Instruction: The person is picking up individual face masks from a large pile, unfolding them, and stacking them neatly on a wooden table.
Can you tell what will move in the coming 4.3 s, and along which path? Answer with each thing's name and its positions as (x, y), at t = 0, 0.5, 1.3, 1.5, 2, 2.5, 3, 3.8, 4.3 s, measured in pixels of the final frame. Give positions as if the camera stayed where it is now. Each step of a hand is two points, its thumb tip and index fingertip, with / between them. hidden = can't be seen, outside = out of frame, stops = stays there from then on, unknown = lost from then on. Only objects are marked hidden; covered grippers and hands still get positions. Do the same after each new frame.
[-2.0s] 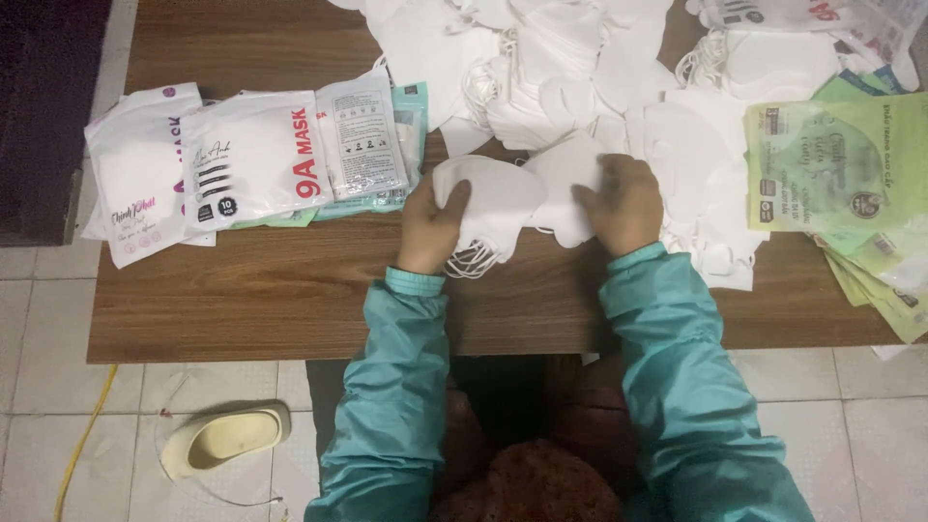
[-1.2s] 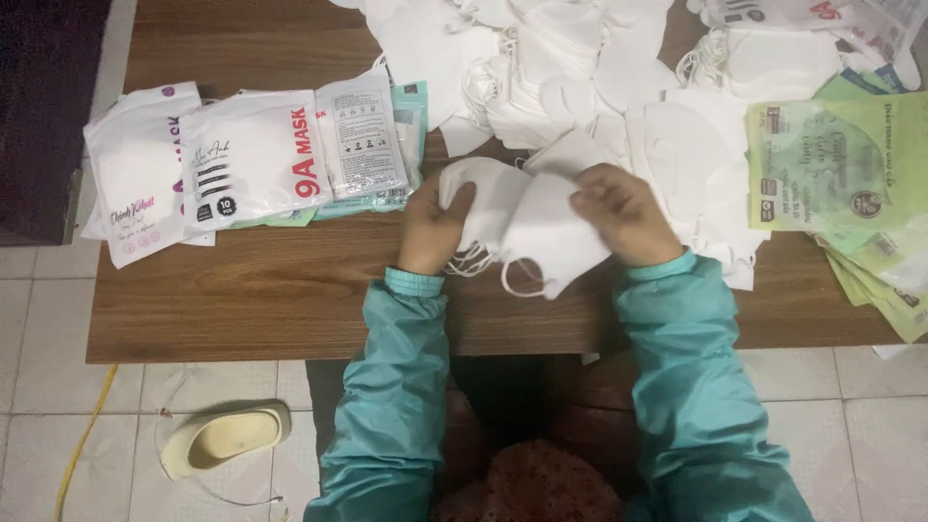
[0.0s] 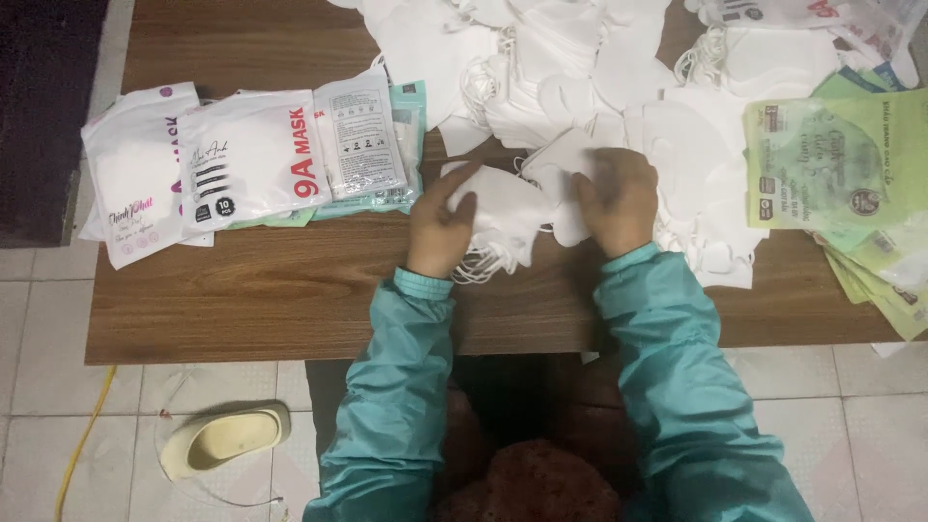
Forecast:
stack of white face masks: (493, 216) (468, 199) (479, 205) (491, 231) (496, 231) (498, 228) (494, 206) (482, 192) (483, 195)
white face mask: (566, 177) (561, 186) (551, 220) (531, 231) (528, 226) (529, 225) (499, 198) (486, 182) (488, 187)
left hand: (473, 196)/(478, 164) (450, 185)/(459, 166) (467, 172)/(472, 165) (483, 178)/(497, 188) (481, 180)/(500, 191) (472, 175)/(494, 190) (464, 173)/(468, 170) (437, 165)/(441, 161) (449, 166)/(449, 163)
right hand: (577, 175)/(593, 150) (595, 173)/(605, 162) (587, 200)/(591, 182) (553, 210)/(555, 189) (561, 191)/(565, 181) (557, 192)/(559, 183) (634, 176)/(636, 168) (601, 214)/(580, 184) (592, 163)/(606, 138)

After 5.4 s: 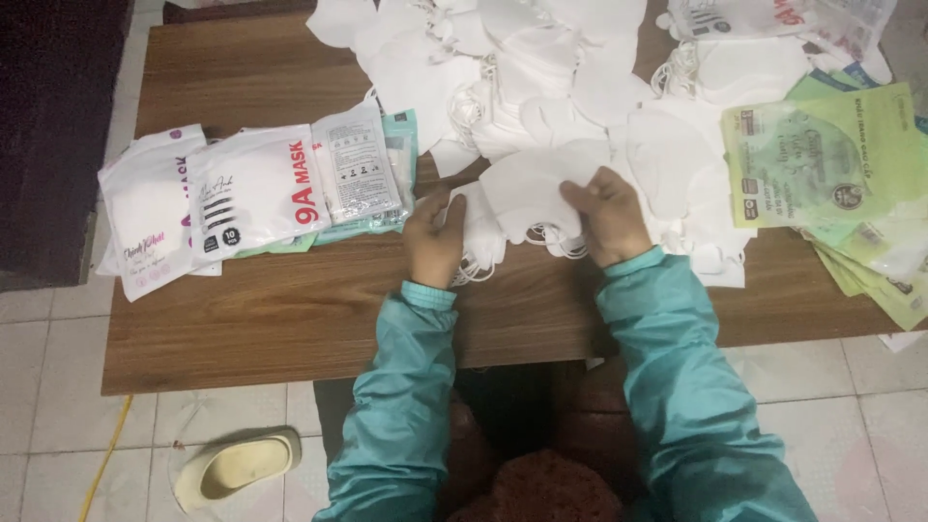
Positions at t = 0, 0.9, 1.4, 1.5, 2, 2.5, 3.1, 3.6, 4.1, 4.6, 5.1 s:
stack of white face masks: (476, 229) (476, 210) (480, 219) (475, 220) (475, 220) (480, 216) (484, 219) (481, 222) (481, 233) (487, 238) (476, 229)
white face mask: (541, 188) (479, 200) hidden hidden hidden hidden hidden hidden hidden hidden hidden
white face mask: hidden (573, 181) (567, 185) (568, 182) (572, 184) (560, 179) (487, 210) hidden hidden hidden hidden
white face mask: hidden hidden hidden hidden hidden hidden (564, 195) (566, 195) (535, 213) (508, 213) (469, 202)
left hand: (459, 193)/(457, 192) (432, 185)/(410, 152) (443, 204)/(454, 184) (440, 202)/(450, 184) (442, 199)/(451, 181) (451, 189)/(455, 177) (457, 191)/(460, 188) (453, 195)/(458, 191) (467, 193)/(471, 191) (471, 198)/(473, 188) (431, 190)/(432, 167)
right hand: (557, 180)/(581, 188) (580, 164)/(601, 124) (580, 176)/(587, 150) (584, 165)/(590, 142) (602, 182)/(611, 158) (597, 153)/(603, 143) (573, 175)/(580, 150) (588, 173)/(597, 157) (563, 181)/(564, 173) (539, 190)/(543, 178) (549, 226)/(559, 181)

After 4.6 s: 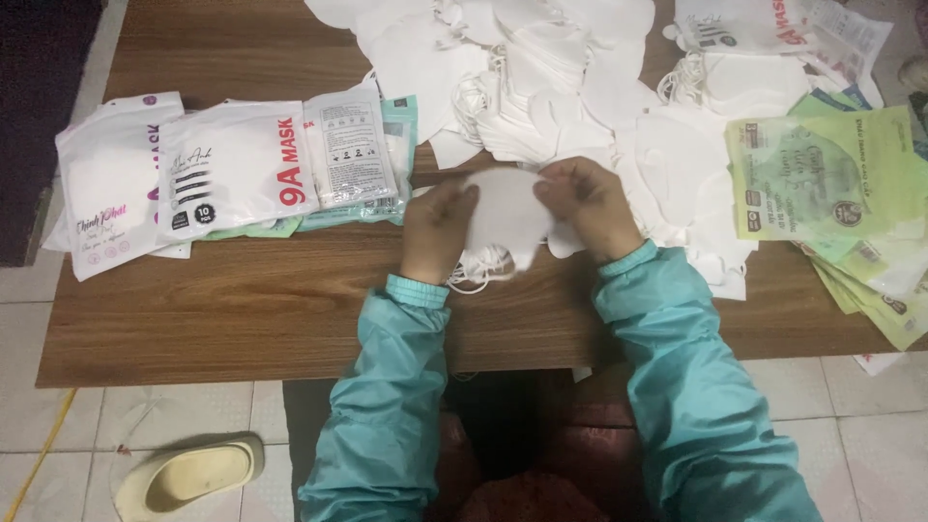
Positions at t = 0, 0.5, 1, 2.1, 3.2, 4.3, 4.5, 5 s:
stack of white face masks: (486, 235) (477, 224) (475, 225) (478, 236) (475, 223) (476, 245) (478, 248) (467, 232)
white face mask: (508, 212) (471, 195) (471, 199) hidden hidden hidden hidden hidden
white face mask: hidden (562, 186) (557, 192) (533, 223) (478, 212) hidden hidden hidden
white face mask: hidden hidden hidden hidden (556, 193) (523, 217) (519, 233) (469, 215)
left hand: (472, 192)/(474, 182) (432, 179)/(434, 156) (436, 179)/(435, 145) (478, 192)/(480, 182) (450, 191)/(451, 187) (475, 199)/(476, 197) (477, 193)/(479, 193) (441, 185)/(444, 179)
right hand: (540, 190)/(544, 178) (545, 228)/(557, 184) (563, 190)/(561, 171) (551, 214)/(558, 193) (555, 205)/(565, 146) (525, 210)/(528, 197) (514, 223)/(521, 209) (475, 263)/(486, 235)

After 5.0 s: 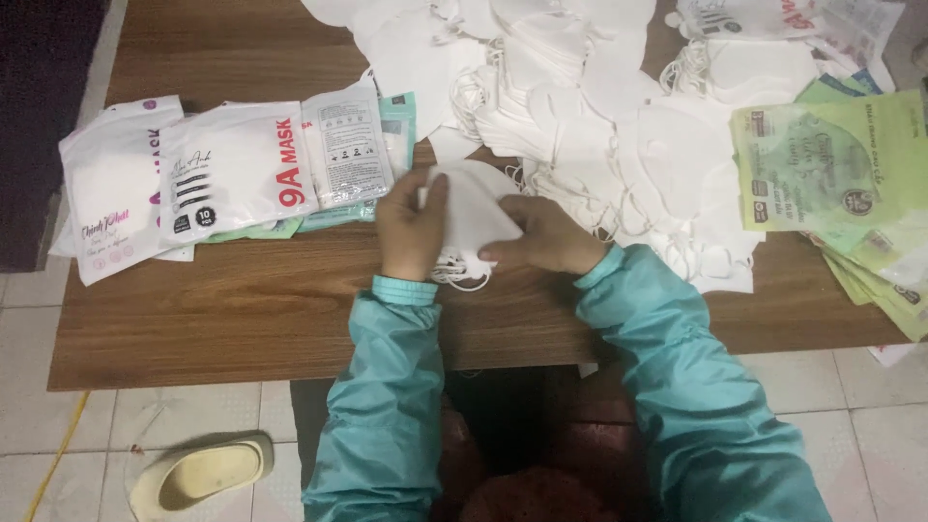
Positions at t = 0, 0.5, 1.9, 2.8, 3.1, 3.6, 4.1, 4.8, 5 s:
white face mask: (470, 212) (454, 183) hidden hidden hidden hidden hidden hidden hidden
white face mask: hidden (566, 205) (568, 190) (505, 216) (493, 207) (467, 189) hidden hidden hidden
white face mask: hidden hidden hidden hidden hidden (556, 199) (531, 209) (475, 201) hidden
left hand: (441, 182)/(444, 176) (389, 161)/(395, 158) (450, 176)/(449, 175) (458, 176)/(469, 178) (455, 181)/(457, 174) (417, 170)/(419, 158) (448, 180)/(453, 173) (430, 184)/(443, 164) (435, 184)/(448, 168)
right hand: (477, 260)/(488, 231) (573, 181)/(578, 163) (589, 158)/(590, 149) (521, 186)/(521, 175) (539, 173)/(537, 163) (560, 195)/(577, 162) (532, 212)/(538, 188) (584, 177)/(585, 161) (569, 198)/(583, 152)

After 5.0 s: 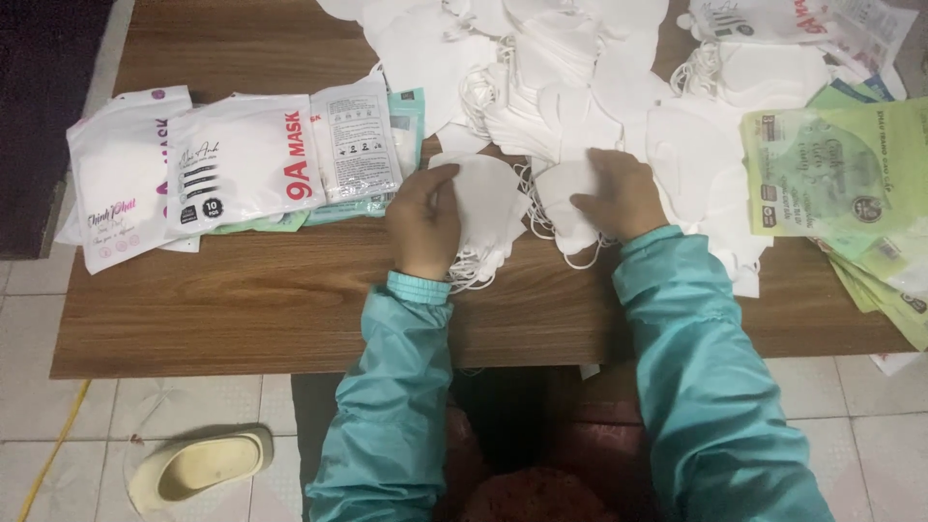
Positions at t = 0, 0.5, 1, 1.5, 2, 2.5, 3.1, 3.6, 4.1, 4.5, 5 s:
stack of white face masks: (484, 216) (485, 216) (488, 235) (475, 219) (484, 214) (481, 219) (480, 227) (476, 235) (476, 235) (464, 233) (545, 157)
white face mask: (568, 202) (571, 198) (518, 209) (472, 194) hidden hidden hidden hidden hidden hidden hidden
white face mask: hidden hidden hidden (572, 204) (571, 205) (552, 178) (489, 198) (456, 183) (434, 167) stops
left hand: (444, 182)/(458, 166) (452, 181)/(460, 168) (504, 187)/(491, 181) (433, 171)/(439, 166) (452, 178)/(455, 176) (453, 182)/(460, 184) (463, 174)/(472, 180) (405, 175)/(413, 146) (379, 170)/(380, 138) (372, 171)/(371, 140) (372, 168)/(371, 135)
right hand: (577, 197)/(592, 152) (583, 189)/(592, 168) (522, 207)/(526, 188) (603, 163)/(607, 155) (588, 180)/(593, 171) (545, 179)/(546, 170) (486, 222)/(490, 217) (600, 169)/(598, 161) (510, 219)/(522, 183) (467, 269)/(459, 215) (561, 182)/(565, 125)

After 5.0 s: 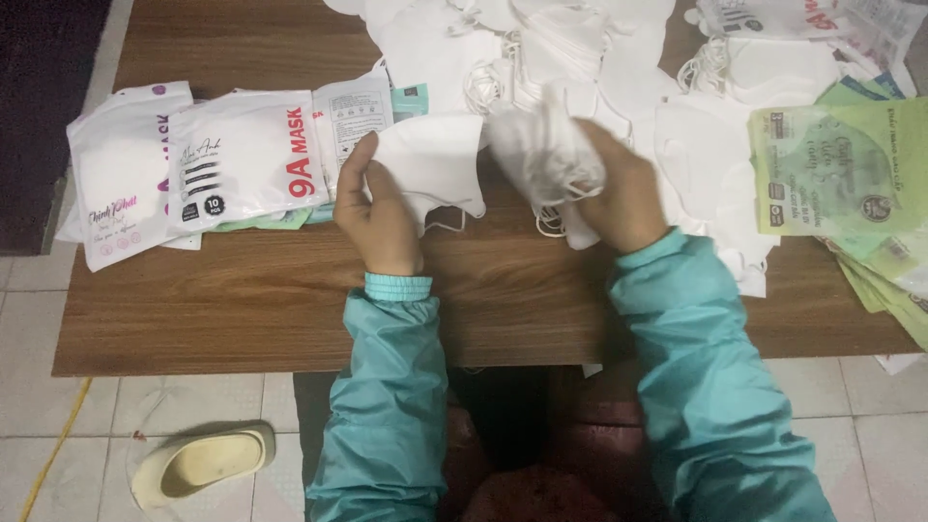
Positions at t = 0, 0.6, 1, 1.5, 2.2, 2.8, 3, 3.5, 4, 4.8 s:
stack of white face masks: (548, 154) (615, 147) (621, 140) (677, 139) stops
white face mask: (431, 165) (440, 172) (459, 181) (466, 176) hidden hidden hidden hidden hidden hidden
white face mask: hidden hidden hidden (586, 179) (527, 198) (521, 198) (519, 196) (539, 169) (524, 188) (512, 197)
left hand: (373, 165)/(371, 132) (383, 167)/(384, 134) (405, 167)/(409, 139) (411, 164)/(415, 139) (487, 174)/(485, 167) (467, 176)/(481, 172) (461, 175)/(471, 168) (446, 166)/(463, 168) (460, 162)/(478, 172) (472, 174)/(481, 173)
right hand: (565, 179)/(568, 121) (629, 201)/(661, 130) (627, 166)/(605, 132) (597, 174)/(586, 154) (573, 161)/(550, 147) (553, 175)/(549, 165) (556, 175)/(550, 169) (613, 149)/(600, 161) (582, 154)/(565, 160) (646, 164)/(645, 152)

